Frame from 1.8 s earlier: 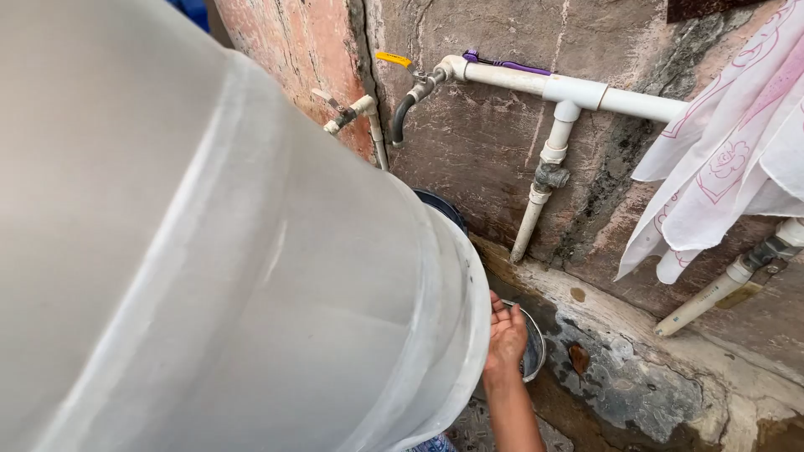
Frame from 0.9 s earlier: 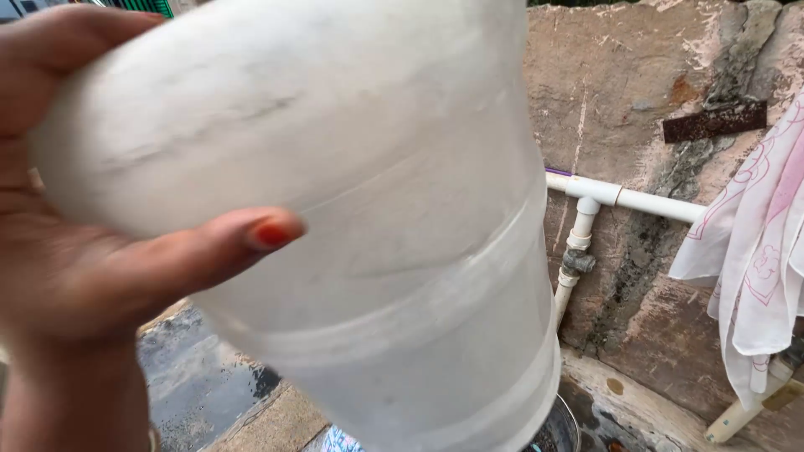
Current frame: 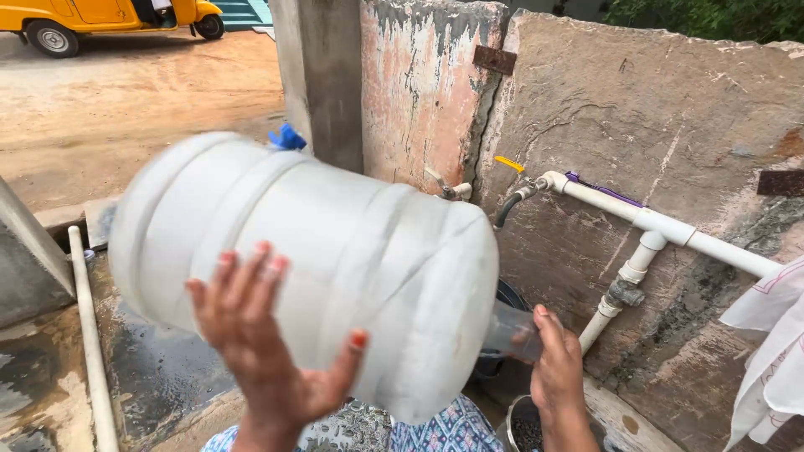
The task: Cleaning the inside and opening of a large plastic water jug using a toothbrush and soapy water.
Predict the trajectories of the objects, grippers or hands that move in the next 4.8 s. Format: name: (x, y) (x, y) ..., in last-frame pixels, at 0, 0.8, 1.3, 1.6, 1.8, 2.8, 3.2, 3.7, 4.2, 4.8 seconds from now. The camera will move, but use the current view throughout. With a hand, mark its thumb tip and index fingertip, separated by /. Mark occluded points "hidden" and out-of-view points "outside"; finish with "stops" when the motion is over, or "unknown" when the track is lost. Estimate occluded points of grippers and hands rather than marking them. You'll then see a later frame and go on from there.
large translucent water jug with blue tap: (308, 270) (319, 378) (329, 355) (328, 349) (321, 351) (305, 330) (307, 323) (311, 329) (327, 331) (329, 332)
purple and teal toothbrush: (557, 449) (557, 449) (557, 449) outside outside (252, 305) (255, 289) (274, 300) (314, 329) (313, 328)
left hand: (331, 295)/(244, 242) (352, 339)/(301, 301) (354, 305)/(335, 285) (353, 298)/(333, 279) (348, 306)/(318, 273) (350, 324)/(333, 299) (348, 321)/(328, 295) (360, 332)/(330, 301) (342, 359)/(333, 322) (336, 360)/(334, 320)
right hand: (538, 313)/(519, 314) (304, 295)/(318, 291) (536, 422)/(548, 420) outside outside (315, 316)/(323, 307) (340, 284)/(346, 286) (326, 302)/(333, 301) (327, 352)/(329, 350) (317, 352)/(318, 352)

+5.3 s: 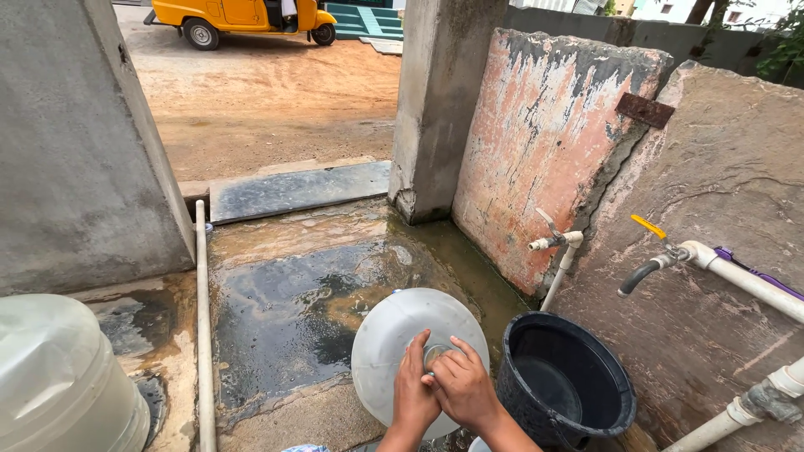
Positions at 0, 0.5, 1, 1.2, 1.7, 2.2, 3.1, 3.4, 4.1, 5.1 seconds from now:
large translucent water jug with blue tap: (418, 360) (413, 363) (406, 363) (413, 357) (417, 353) (409, 353) (403, 358) (403, 363) (391, 352) (397, 352)
purple and teal toothbrush: (427, 375) (437, 364) (433, 353) (458, 354) (448, 349) (440, 361) (440, 373) (432, 374) (441, 359) (443, 364)
left hand: (432, 373)/(429, 333) (444, 382)/(440, 345) (454, 365)/(445, 344) (458, 377)/(444, 342) (461, 375)/(447, 338) (451, 388)/(455, 333) (465, 397)/(458, 363) (463, 405)/(456, 365) (461, 396)/(458, 339) (449, 378)/(441, 355)
right hand: (421, 381)/(429, 374) (445, 354)/(446, 357) (435, 348)/(436, 351) (476, 345)/(469, 351) (445, 351)/(449, 352) (440, 363)/(442, 362) (454, 376)/(453, 375) (449, 370)/(449, 369) (448, 358)/(446, 355) (462, 364)/(455, 361)

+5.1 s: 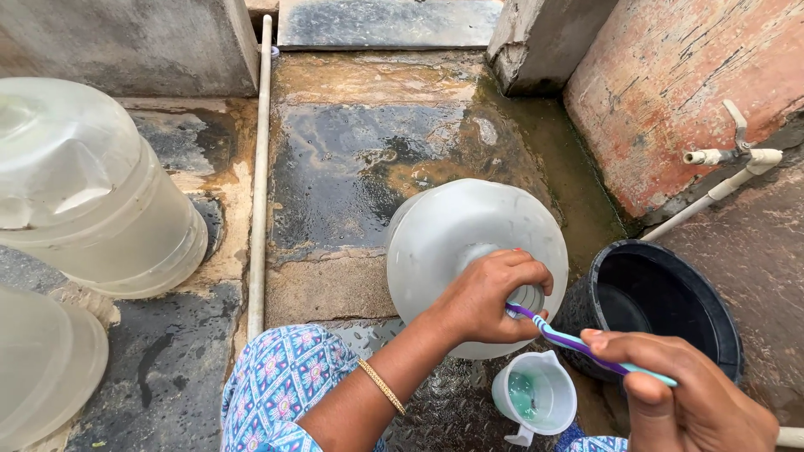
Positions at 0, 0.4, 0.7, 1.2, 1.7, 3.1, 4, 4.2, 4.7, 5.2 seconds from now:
purple and teal toothbrush: (588, 347) (535, 292) (542, 294) (547, 295) (569, 305) (583, 323) (523, 286) (531, 293) (573, 329) (527, 292)
left hand: (540, 322)/(539, 291) (537, 298)/(527, 242) (538, 313)/(550, 249) (548, 320)/(555, 273) (545, 314)/(556, 267) (552, 307)/(539, 271) (547, 308)/(550, 248) (550, 301)/(549, 265) (547, 303)/(537, 272) (547, 293)/(538, 263)
right hand: (603, 342)/(586, 328) (546, 299)/(540, 282) (546, 291)/(538, 279) (597, 290)/(586, 287) (566, 294)/(562, 285) (596, 305)/(582, 299) (524, 283)/(523, 276) (534, 292)/(533, 282) (582, 310)/(571, 304) (558, 294)/(552, 288)

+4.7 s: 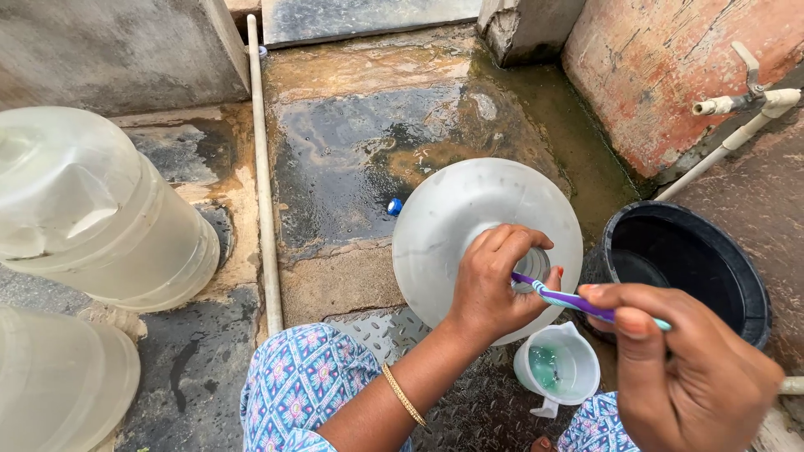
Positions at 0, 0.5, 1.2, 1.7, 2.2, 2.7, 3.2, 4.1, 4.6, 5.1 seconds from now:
purple and teal toothbrush: (585, 304) (535, 271) (535, 280) (558, 298) (540, 269) (565, 301) (528, 283) (551, 276) (548, 293) (556, 291)
left hand: (559, 277)/(545, 247) (558, 268)/(546, 238) (564, 274)/(546, 242) (579, 292)/(532, 237) (556, 293)/(552, 228) (570, 291)/(560, 258) (563, 283)/(551, 251) (559, 293)/(559, 241) (584, 301)/(563, 258) (572, 286)/(552, 247)
right hand: (593, 284)/(581, 278) (567, 269)/(561, 263) (585, 275)/(572, 268) (555, 309)/(551, 293) (542, 265)/(533, 258) (581, 288)/(575, 281) (550, 285)/(550, 281) (545, 267)/(546, 258) (576, 297)/(573, 281) (567, 289)/(564, 277)

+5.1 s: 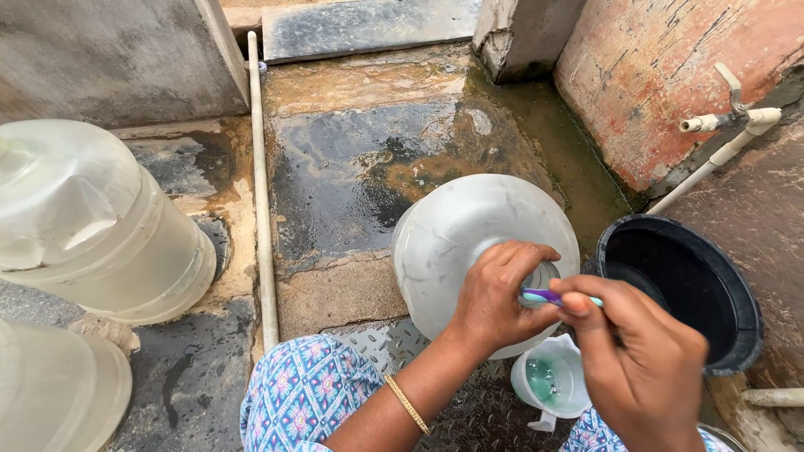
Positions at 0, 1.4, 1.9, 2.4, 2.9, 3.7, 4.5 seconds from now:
purple and teal toothbrush: (557, 298) (548, 287) (604, 310) (535, 277) (537, 272) (567, 306) (539, 288)
left hand: (571, 295)/(552, 256) (571, 288)/(556, 255) (562, 280)/(545, 246) (557, 278)/(532, 232) (561, 301)/(557, 242) (569, 297)/(552, 251) (568, 291)/(546, 252)
right hand: (567, 296)/(564, 285) (558, 285)/(562, 276) (621, 289)/(600, 284) (576, 274)/(562, 267) (540, 267)/(534, 260) (579, 286)/(570, 286) (609, 285)/(590, 289)

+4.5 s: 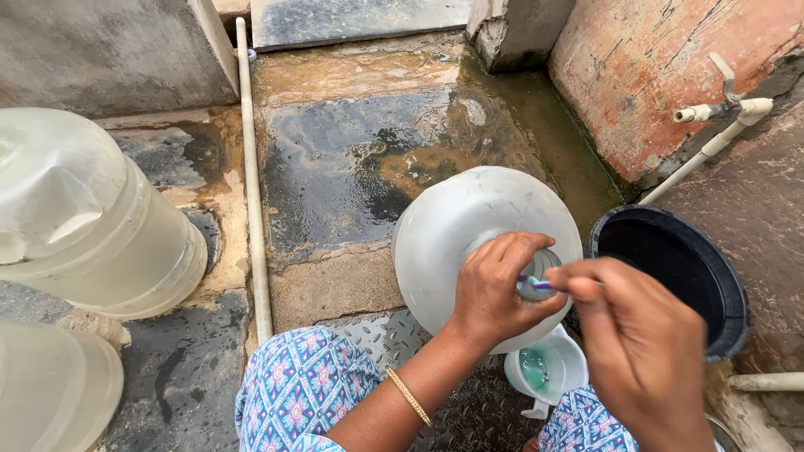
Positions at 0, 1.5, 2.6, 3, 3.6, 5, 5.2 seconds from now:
large translucent water jug with blue tap: (487, 259) (489, 255) (500, 260) (517, 265) (508, 269) (503, 268) (501, 268)
purple and teal toothbrush: (545, 285) (570, 257) (538, 255) (535, 258) (532, 263) (546, 261) (539, 256)
left hand: (570, 285)/(548, 246) (560, 291)/(554, 223) (557, 288)/(527, 178) (556, 302)/(536, 183) (537, 282)/(500, 170) (561, 290)/(547, 171) (563, 295)/(550, 169)
right hand: (617, 280)/(596, 284) (583, 237)/(566, 243) (554, 219)/(540, 232) (523, 270)/(531, 268) (531, 226)/(529, 245) (556, 223)/(550, 233) (551, 223)/(542, 231)

